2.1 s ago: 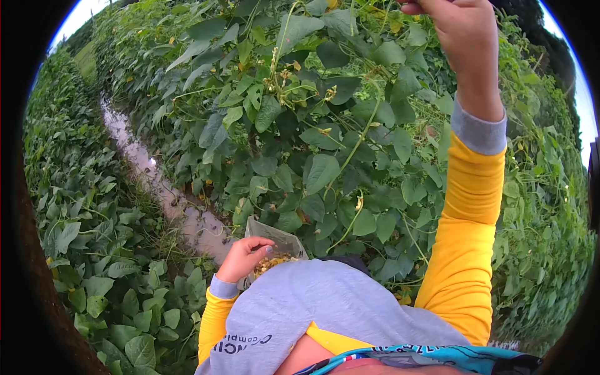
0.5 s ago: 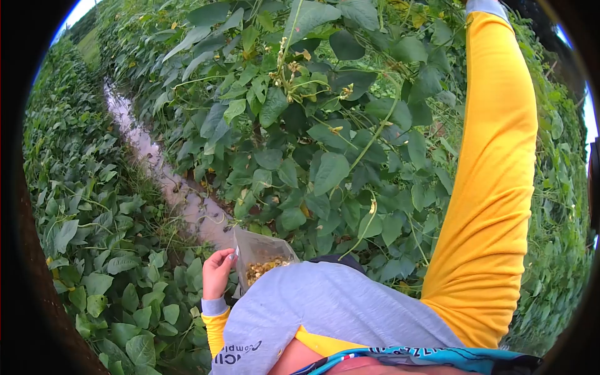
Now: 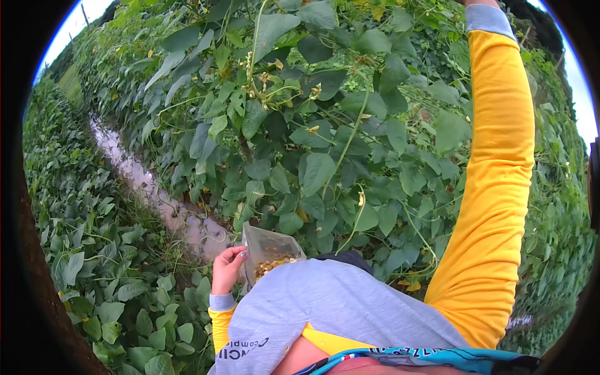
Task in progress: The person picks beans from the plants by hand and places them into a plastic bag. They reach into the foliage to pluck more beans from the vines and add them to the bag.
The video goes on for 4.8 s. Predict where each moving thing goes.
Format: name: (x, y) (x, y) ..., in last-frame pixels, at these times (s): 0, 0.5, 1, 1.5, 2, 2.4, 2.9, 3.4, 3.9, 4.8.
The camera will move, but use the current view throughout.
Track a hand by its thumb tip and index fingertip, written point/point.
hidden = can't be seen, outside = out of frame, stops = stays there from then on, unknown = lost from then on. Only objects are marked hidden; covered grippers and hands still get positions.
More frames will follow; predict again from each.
clear plastic bag of yellow pickings: (268, 260) (271, 256) (276, 267) (291, 266) (308, 268) (308, 268) (308, 268) (308, 268) (308, 268) (246, 216)

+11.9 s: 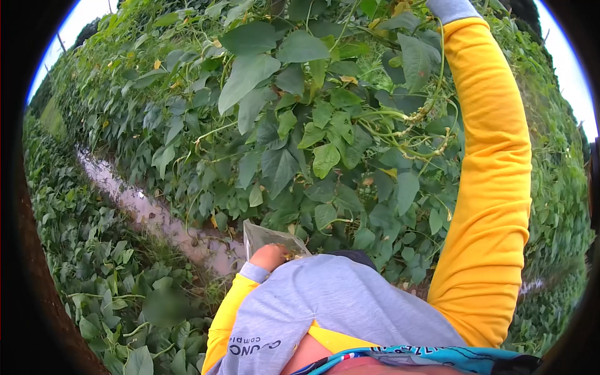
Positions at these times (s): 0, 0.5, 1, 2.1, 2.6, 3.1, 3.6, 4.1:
clear plastic bag of yellow pickings: hidden hidden (293, 251) (306, 241) (317, 249) (230, 208) stops

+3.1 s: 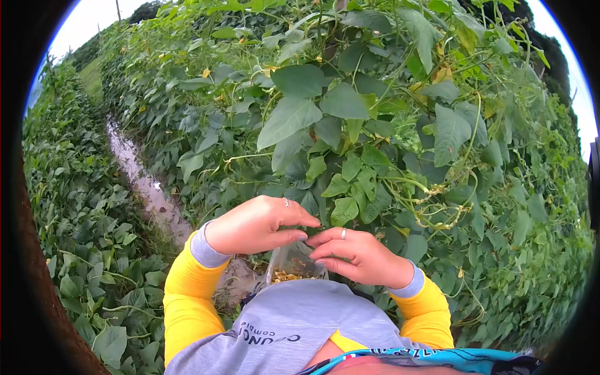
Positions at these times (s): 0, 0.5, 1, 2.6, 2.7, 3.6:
clear plastic bag of yellow pickings: (294, 263) (294, 263) (294, 263) hidden (233, 233) (212, 222)
left hand: (302, 234)/(311, 223) outside (251, 78)/(260, 31) unknown
right hand: (323, 263)/(315, 255) (335, 44)/(338, 27) unknown

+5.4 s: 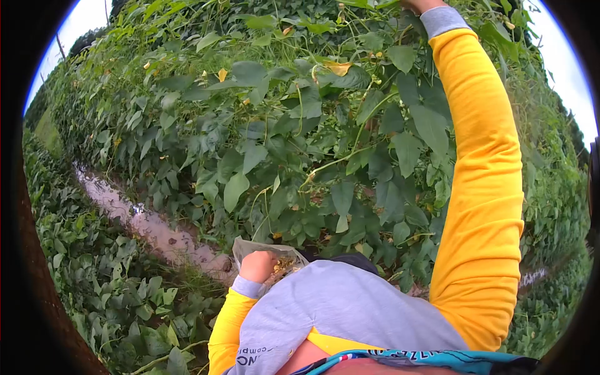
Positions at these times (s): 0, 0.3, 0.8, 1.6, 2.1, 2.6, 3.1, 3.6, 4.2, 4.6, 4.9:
clear plastic bag of yellow pickings: (274, 258) (261, 256) (252, 247) (219, 248) (204, 232) (199, 229) (202, 220) (209, 209) (211, 218) (210, 216) (208, 208)
left hand: (274, 262)/(273, 261) (264, 260)/(264, 256) (254, 252)/(254, 248) (231, 257)/(233, 252) (211, 240)/(213, 236) (198, 232)/(201, 228) (205, 229)/(208, 225) (212, 220)/(217, 216) (207, 207)/(212, 203) (202, 199)/(208, 197) (203, 138)/(210, 132)
right hand: outside outside outside outside outside outside outside outside/(393, 1) (231, 59)/(229, 44) (213, 156)/(214, 151) (318, 80)/(313, 76)

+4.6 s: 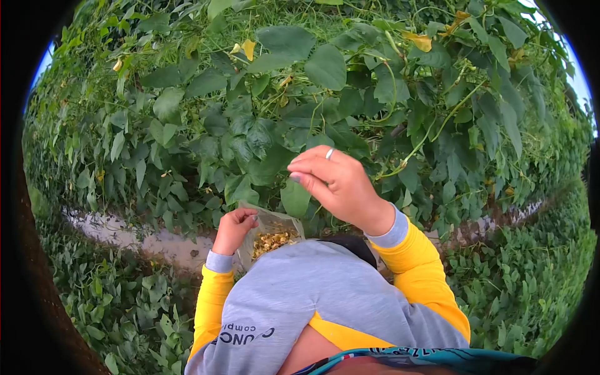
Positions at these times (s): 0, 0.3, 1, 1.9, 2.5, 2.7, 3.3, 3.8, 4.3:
clear plastic bag of yellow pickings: (271, 234) (276, 232) (276, 232) (285, 225) (225, 210) (210, 211) (187, 216) (178, 219) (170, 224)
long curved green bean pod: (393, 96) (393, 96) (397, 99) (383, 101) (308, 149) (293, 148) (290, 188) hidden hidden
left hand: (253, 217)/(257, 212) (281, 155)/(291, 143) outside (267, 224)/(271, 220) (234, 228)/(235, 226) (221, 229)/(223, 226) (199, 236)/(204, 230) (190, 236)/(195, 230) (183, 240)/(187, 234)
right hand: (303, 178)/(300, 169) (410, 57)/(396, 49) (427, 128)/(424, 120) (417, 115)/(412, 126) (369, 117)/(367, 134) (355, 119)/(351, 131) (358, 140)/(363, 132) (211, 86)/(255, 52) (221, 72)/(245, 42)

